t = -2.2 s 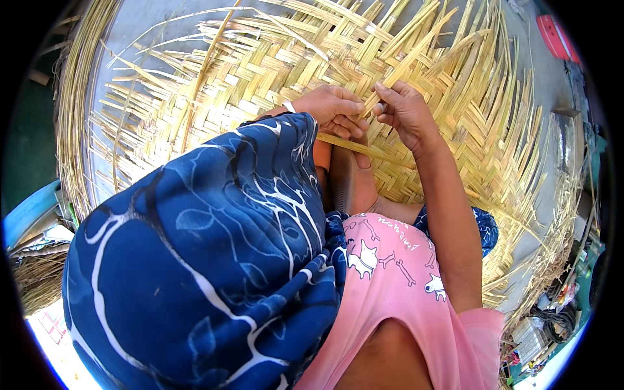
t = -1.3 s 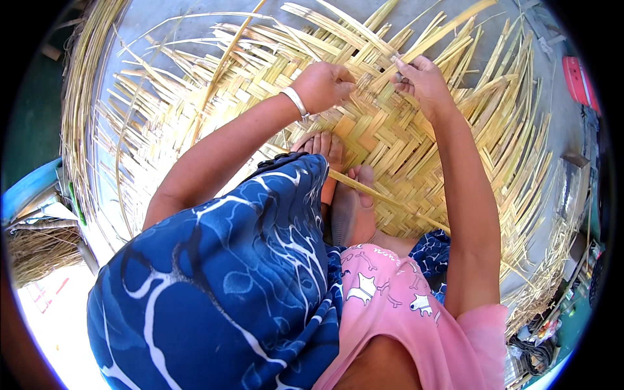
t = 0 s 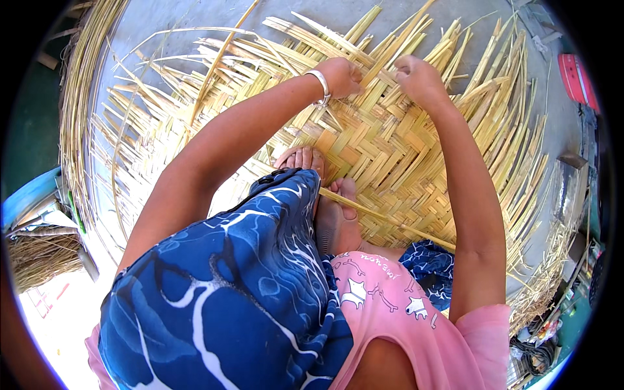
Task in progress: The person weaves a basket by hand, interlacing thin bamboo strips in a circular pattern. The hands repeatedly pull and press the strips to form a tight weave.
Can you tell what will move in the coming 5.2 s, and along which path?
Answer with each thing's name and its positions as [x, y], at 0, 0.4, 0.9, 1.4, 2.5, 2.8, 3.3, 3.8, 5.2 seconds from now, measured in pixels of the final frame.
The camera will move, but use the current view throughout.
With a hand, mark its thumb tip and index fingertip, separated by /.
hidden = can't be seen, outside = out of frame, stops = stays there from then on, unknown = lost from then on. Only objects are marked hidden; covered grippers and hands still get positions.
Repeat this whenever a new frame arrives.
long thin bamboo strip: [393, 49] [389, 45] [387, 46] [389, 42] [388, 42] [386, 45] [388, 46] [387, 49] [332, 43]
bunch of bamboo strip ends: hidden hidden hidden hidden hidden hidden hidden [407, 35] [443, 49]
left hand: [363, 92]/[356, 82] [362, 90]/[353, 84] [364, 91]/[354, 83] [361, 94]/[351, 88] [362, 93]/[355, 87] [362, 92]/[355, 86] [363, 89]/[359, 78] [365, 92]/[359, 84] [343, 72]/[343, 78]
right hand: [393, 72]/[398, 69] [384, 77]/[387, 74] [393, 67]/[398, 69] [384, 77]/[388, 72] [384, 56]/[392, 41] [389, 54]/[402, 48] [395, 57]/[397, 58] [385, 62]/[382, 59] [403, 59]/[397, 55]

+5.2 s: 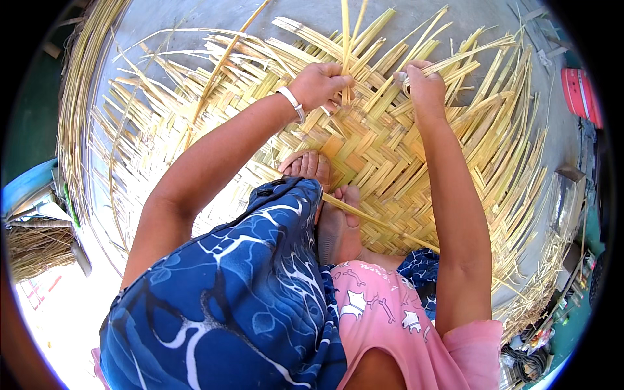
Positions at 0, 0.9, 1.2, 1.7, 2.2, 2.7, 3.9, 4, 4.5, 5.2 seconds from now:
long thin bamboo strip: [346, 49] [394, 64] stops
bunch of bamboo strip ends: [450, 60] [402, 54] [383, 41] [384, 42] [383, 40] [398, 46] [402, 52] stops
left hand: [351, 78]/[351, 84] [380, 33]/[376, 39] [375, 25]/[375, 30] [377, 20]/[382, 23] [368, 15]/[378, 23] [383, 23]/[392, 33] [376, 42]/[382, 52] [372, 42]/[379, 51] [386, 34]/[390, 44] [385, 35]/[391, 45]
right hand: [411, 68]/[405, 63] [386, 65]/[386, 71] [372, 77]/[382, 86] [379, 76]/[387, 76] [381, 76]/[387, 74] [390, 74]/[394, 75] [392, 71]/[392, 73] stops

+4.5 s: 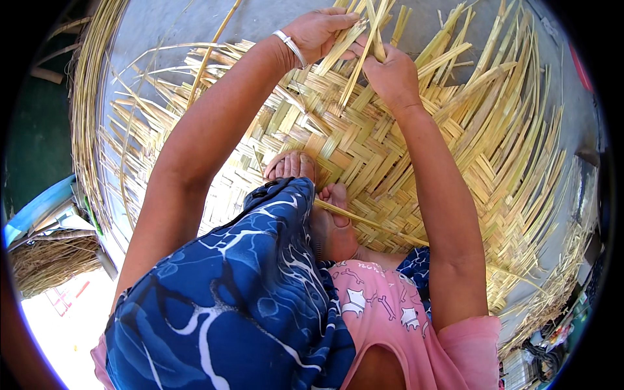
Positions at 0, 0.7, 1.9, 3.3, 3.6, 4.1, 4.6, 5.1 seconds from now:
bunch of bamboo strip ends: [376, 34] [377, 34] [364, 31] [420, 34] [418, 27] [361, 16] [352, 21] [354, 29]
left hand: [355, 16]/[364, 26] [354, 17]/[365, 27] [339, 14]/[348, 23] [340, 29]/[346, 34] [341, 29]/[345, 34] [334, 30]/[341, 39] [335, 35]/[336, 41] [318, 34]/[310, 34]
right hand: [366, 53]/[369, 55] [366, 55]/[370, 56] [361, 59]/[369, 50] [381, 62]/[376, 71] [377, 64]/[373, 73] [360, 52]/[371, 55] [356, 70]/[357, 62] [360, 62]/[360, 57]

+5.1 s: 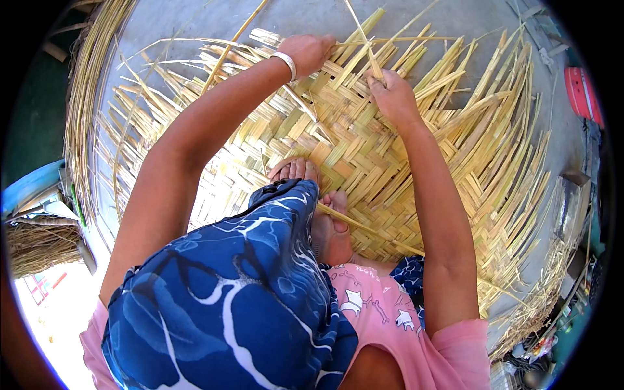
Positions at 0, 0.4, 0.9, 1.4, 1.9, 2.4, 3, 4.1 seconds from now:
bunch of bamboo strip ends: [369, 49] [366, 48] [375, 43] [406, 50] [414, 51] [406, 50] [408, 52] [359, 65]
yellow bamboo strip: hidden [324, 45] [314, 17] [387, 28] [376, 30] [370, 28] [387, 18] [346, 27]
left hand: [334, 49]/[326, 48] [325, 56]/[319, 53] [314, 26]/[321, 37] [372, 47]/[369, 52] [375, 43]/[375, 50] [369, 43]/[372, 50] [372, 42]/[375, 51] [349, 43]/[351, 50]
right hand: [371, 80]/[370, 76] [369, 78]/[370, 78] [377, 73]/[373, 73] [393, 67]/[392, 71] [397, 67]/[397, 73] [381, 70]/[385, 65] [380, 79]/[377, 70] [387, 76]/[385, 64]

